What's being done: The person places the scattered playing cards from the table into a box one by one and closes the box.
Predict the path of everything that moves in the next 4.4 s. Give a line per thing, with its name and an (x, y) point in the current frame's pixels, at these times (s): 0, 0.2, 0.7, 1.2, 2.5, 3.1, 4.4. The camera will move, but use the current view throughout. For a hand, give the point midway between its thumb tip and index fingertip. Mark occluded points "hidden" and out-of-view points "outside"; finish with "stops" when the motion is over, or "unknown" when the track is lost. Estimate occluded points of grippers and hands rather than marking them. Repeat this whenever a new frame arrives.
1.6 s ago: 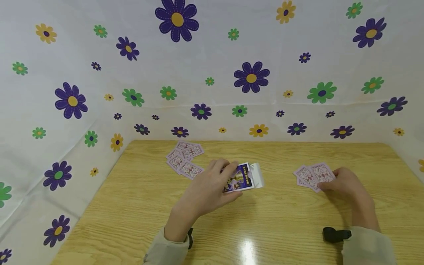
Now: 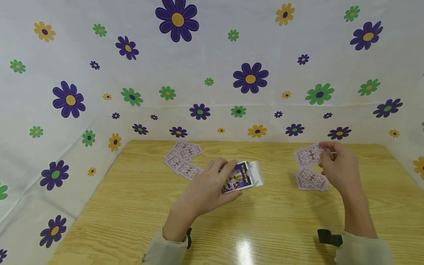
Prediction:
purple playing card box: (239, 177) (238, 178) (240, 176) (245, 172) (244, 170) (246, 171) (241, 172)
pink-backed playing card: (310, 155) (307, 153) (290, 155) (279, 158) (272, 159) (268, 163) hidden
left hand: (231, 175) (231, 174) (232, 173) (238, 169) (238, 168) (239, 170) (235, 168)
right hand: (308, 147) (305, 146) (286, 146) (275, 151) (271, 155) (262, 161) (237, 174)

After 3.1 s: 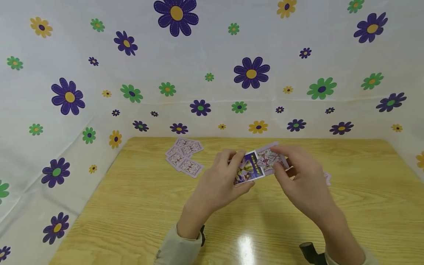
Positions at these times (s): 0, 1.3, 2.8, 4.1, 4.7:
right hand: (263, 158) (238, 171) (294, 165) (301, 174) (305, 172)

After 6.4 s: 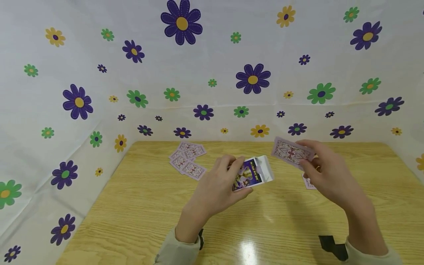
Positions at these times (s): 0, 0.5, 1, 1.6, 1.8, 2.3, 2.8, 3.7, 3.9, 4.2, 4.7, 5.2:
pink-backed playing card: (293, 153) (287, 151) (279, 158) (279, 164) (280, 166) (280, 168) (274, 169) (266, 169) (265, 170) hidden hidden hidden
right hand: (287, 151) (289, 149) (284, 152) (281, 155) (283, 155) (281, 157) (271, 160) (255, 167) (253, 167) (252, 169) (252, 170) (277, 150)

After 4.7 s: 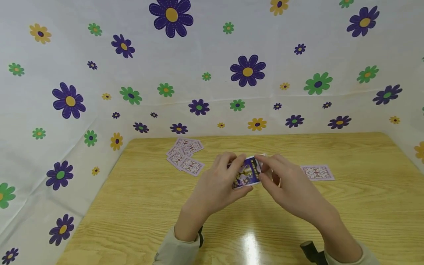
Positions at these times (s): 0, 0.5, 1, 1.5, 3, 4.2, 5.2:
pink-backed playing card: (317, 173) (315, 173) (313, 172) (312, 172) (319, 173) (317, 169) (313, 152)
right hand: (248, 165) (273, 144) (284, 158) (299, 168) (315, 177) (312, 172) (310, 150)

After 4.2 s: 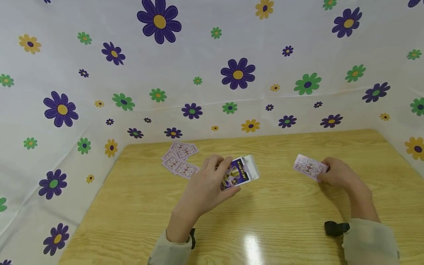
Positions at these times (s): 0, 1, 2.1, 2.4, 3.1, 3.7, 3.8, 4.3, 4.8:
pink-backed playing card: (311, 168) (305, 152) (276, 149) (270, 155) (263, 163) (258, 165) (257, 166) (253, 168) (251, 169)
right hand: (306, 171) (302, 150) (278, 146) (273, 150) (266, 157) (257, 161) (255, 163) (247, 167) (243, 169)

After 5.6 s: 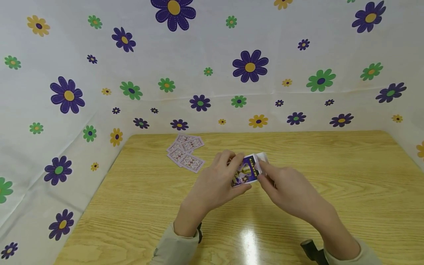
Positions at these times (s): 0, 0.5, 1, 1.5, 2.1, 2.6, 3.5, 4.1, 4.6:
purple playing card box: (245, 171) (246, 170) (242, 163) (241, 160) (253, 158) (259, 161) (267, 163) (268, 167) (270, 169)
left hand: (239, 168) (239, 167) (233, 163) (234, 158) (236, 158) (250, 164) (253, 171) (200, 158) (176, 154)
right hand: (248, 167) (246, 168) (247, 175) (246, 167) (251, 156) (250, 158) (253, 160) (255, 164) (257, 166)

